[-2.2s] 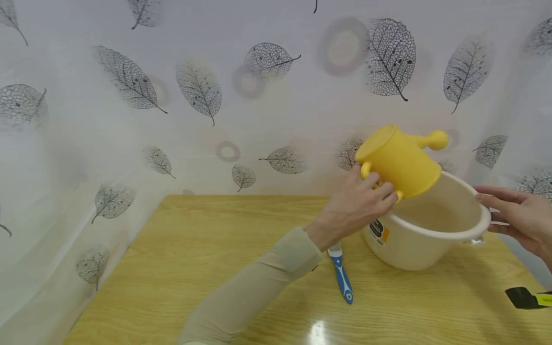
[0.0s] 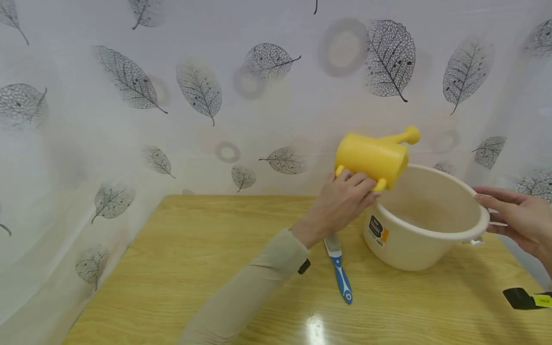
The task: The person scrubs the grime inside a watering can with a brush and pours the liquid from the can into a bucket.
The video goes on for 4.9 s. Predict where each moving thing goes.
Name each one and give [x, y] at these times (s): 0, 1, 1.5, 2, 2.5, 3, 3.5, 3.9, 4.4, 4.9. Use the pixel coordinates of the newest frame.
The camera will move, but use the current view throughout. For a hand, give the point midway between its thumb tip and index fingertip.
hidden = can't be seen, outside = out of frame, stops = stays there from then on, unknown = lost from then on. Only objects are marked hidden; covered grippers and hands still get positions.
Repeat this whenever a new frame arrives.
yellow watering can: [373, 160] [362, 162] [351, 168] [344, 184] [330, 191] [319, 195] [306, 202] [300, 207] [294, 212] [282, 218]
left hand: [377, 194] [358, 184] [342, 188] [331, 200] [314, 205] [304, 208] [292, 214] [286, 217] [279, 221] [266, 226]

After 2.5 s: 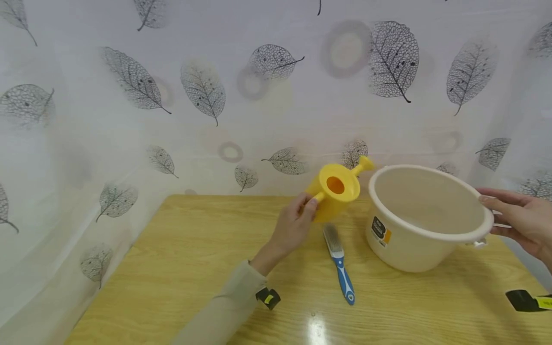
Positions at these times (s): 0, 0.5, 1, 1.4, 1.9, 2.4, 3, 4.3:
yellow watering can: [333, 192] [322, 196] [308, 202] [303, 208] [297, 213] [285, 218] [282, 222] hidden
left hand: [317, 205] [307, 208] [294, 214] [289, 217] [281, 221] [269, 226] [264, 231] unknown

